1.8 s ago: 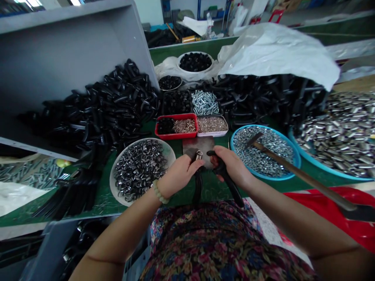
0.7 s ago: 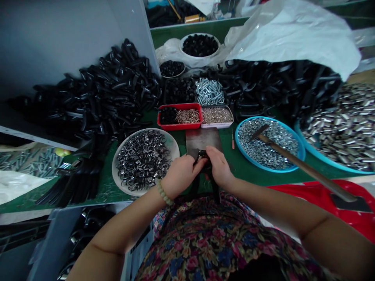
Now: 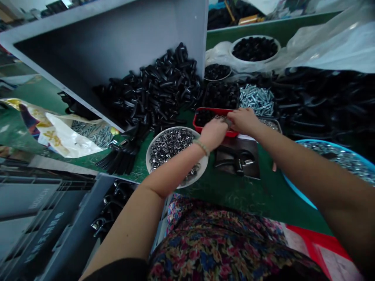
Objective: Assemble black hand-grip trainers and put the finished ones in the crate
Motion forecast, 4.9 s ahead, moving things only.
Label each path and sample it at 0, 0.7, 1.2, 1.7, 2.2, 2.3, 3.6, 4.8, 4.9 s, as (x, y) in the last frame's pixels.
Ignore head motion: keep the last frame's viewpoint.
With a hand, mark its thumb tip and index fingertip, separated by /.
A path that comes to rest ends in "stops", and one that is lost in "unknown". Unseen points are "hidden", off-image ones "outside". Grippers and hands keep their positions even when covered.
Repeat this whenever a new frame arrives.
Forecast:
wooden-handled hammer: (325, 155) (325, 155) (325, 155) (325, 155) (330, 170) (318, 166) (343, 157) stops
black hand-grip trainer: (236, 162) (236, 162) (236, 162) (242, 161) stops
left hand: (227, 134)/(226, 135) (223, 117)/(224, 118) (238, 144)/(238, 145) (241, 154)/(244, 151) (242, 161)/(240, 159) (241, 163)/(241, 159) (248, 142)/(238, 142) (260, 116)/(258, 120) (258, 121)/(257, 125)
right hand: (230, 123)/(230, 121) (257, 146)/(257, 148) (260, 158)/(259, 160) (265, 162)/(263, 157) (321, 177)/(322, 168) (310, 175)/(307, 165) (263, 127)/(262, 127) (265, 126)/(261, 125) (265, 125)/(261, 125)

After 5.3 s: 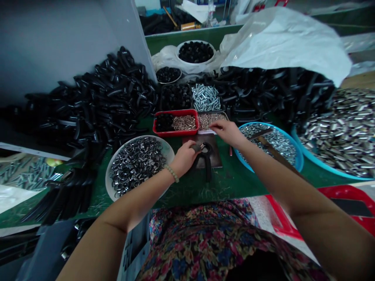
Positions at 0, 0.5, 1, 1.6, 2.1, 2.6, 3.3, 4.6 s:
wooden-handled hammer: (280, 158) (280, 158) (280, 158) (261, 143) (229, 139) (226, 141) (249, 143) (245, 152)
left hand: (200, 151)/(199, 149) (200, 155)/(199, 155) (201, 160)/(200, 159) (200, 162)/(201, 155) (199, 162)/(200, 157) (197, 150)/(193, 143) (212, 114)/(210, 117) (204, 156)/(202, 155)
right hand: (212, 127)/(208, 127) (206, 141)/(204, 142) (206, 146)/(203, 146) (262, 154)/(261, 143) (229, 151)/(225, 140) (229, 155)/(224, 141) (250, 156)/(246, 147) (245, 163)/(240, 154)

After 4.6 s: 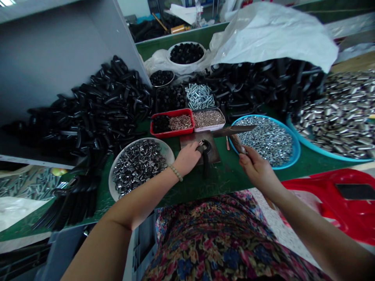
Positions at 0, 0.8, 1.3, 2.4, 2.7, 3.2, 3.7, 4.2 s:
wooden-handled hammer: (238, 144) (228, 149) (234, 149) (232, 151) (239, 144) (281, 155) stops
thin copper-coloured rod: (228, 144) (228, 144) (228, 144) (228, 144) (228, 144) (227, 139) (211, 145) (211, 145)
left hand: (201, 153)/(200, 152) (202, 153)/(202, 151) (198, 143)/(200, 142) (202, 152)/(200, 151) (202, 148)/(200, 148) (199, 148)/(200, 145) stops
right hand: (240, 156)/(236, 148) (232, 160)/(227, 153) (237, 160)/(233, 153) (236, 162)/(231, 154) (245, 156)/(242, 146) (233, 147)/(228, 144) (214, 140)/(213, 142) (214, 138)/(214, 141)

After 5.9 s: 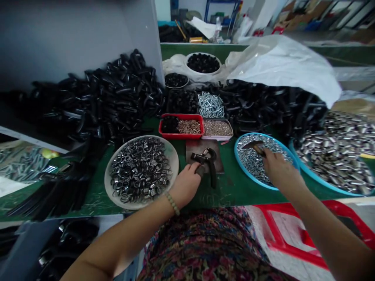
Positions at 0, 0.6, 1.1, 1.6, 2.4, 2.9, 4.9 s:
wooden-handled hammer: (260, 151) (236, 156) (266, 152) (281, 174) stops
black hand-grip trainer: (206, 162) (205, 162) (205, 164) (212, 160) (215, 164) (146, 175) outside
left hand: (197, 176)/(202, 170) (200, 177)/(205, 169) (172, 127)/(172, 126) (184, 124)/(185, 121) (200, 169)/(201, 158) (144, 204)/(147, 178) outside
right hand: (263, 159)/(264, 150) (228, 167)/(222, 155) (266, 158)/(266, 151) (217, 164)/(222, 162) (229, 169)/(227, 173) (143, 179)/(148, 182) outside

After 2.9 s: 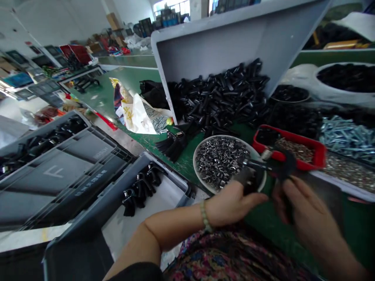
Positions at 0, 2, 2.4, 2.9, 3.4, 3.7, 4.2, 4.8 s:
black hand-grip trainer: (271, 172) (90, 243) (107, 220) hidden hidden hidden hidden hidden
left hand: (260, 194)/(261, 174) (85, 243)/(97, 242) (107, 216)/(111, 219) unknown
right hand: (264, 173)/(258, 178) (146, 200)/(151, 189) unknown

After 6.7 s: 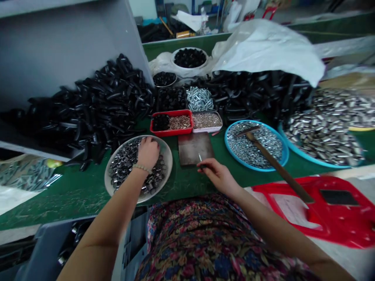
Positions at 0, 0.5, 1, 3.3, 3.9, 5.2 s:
silver bolt: (200, 158) (226, 156) (272, 160) (188, 155) (195, 168) hidden
small black adjustment knob: (202, 166) (231, 165) (273, 164) (194, 164) (199, 175) (205, 172)
black slotted grip handle: hidden hidden hidden (154, 160) (183, 161) (187, 166)
left hand: (160, 145)/(159, 147) (231, 158)/(228, 147) (252, 147)/(251, 150) (161, 148)/(161, 144) (194, 164)/(191, 155) (200, 168)/(191, 153)
right hand: (205, 169)/(200, 166) (237, 170)/(229, 160) (275, 164)/(274, 158) (197, 167)/(191, 160) (206, 182)/(194, 178) (205, 177)/(195, 163)

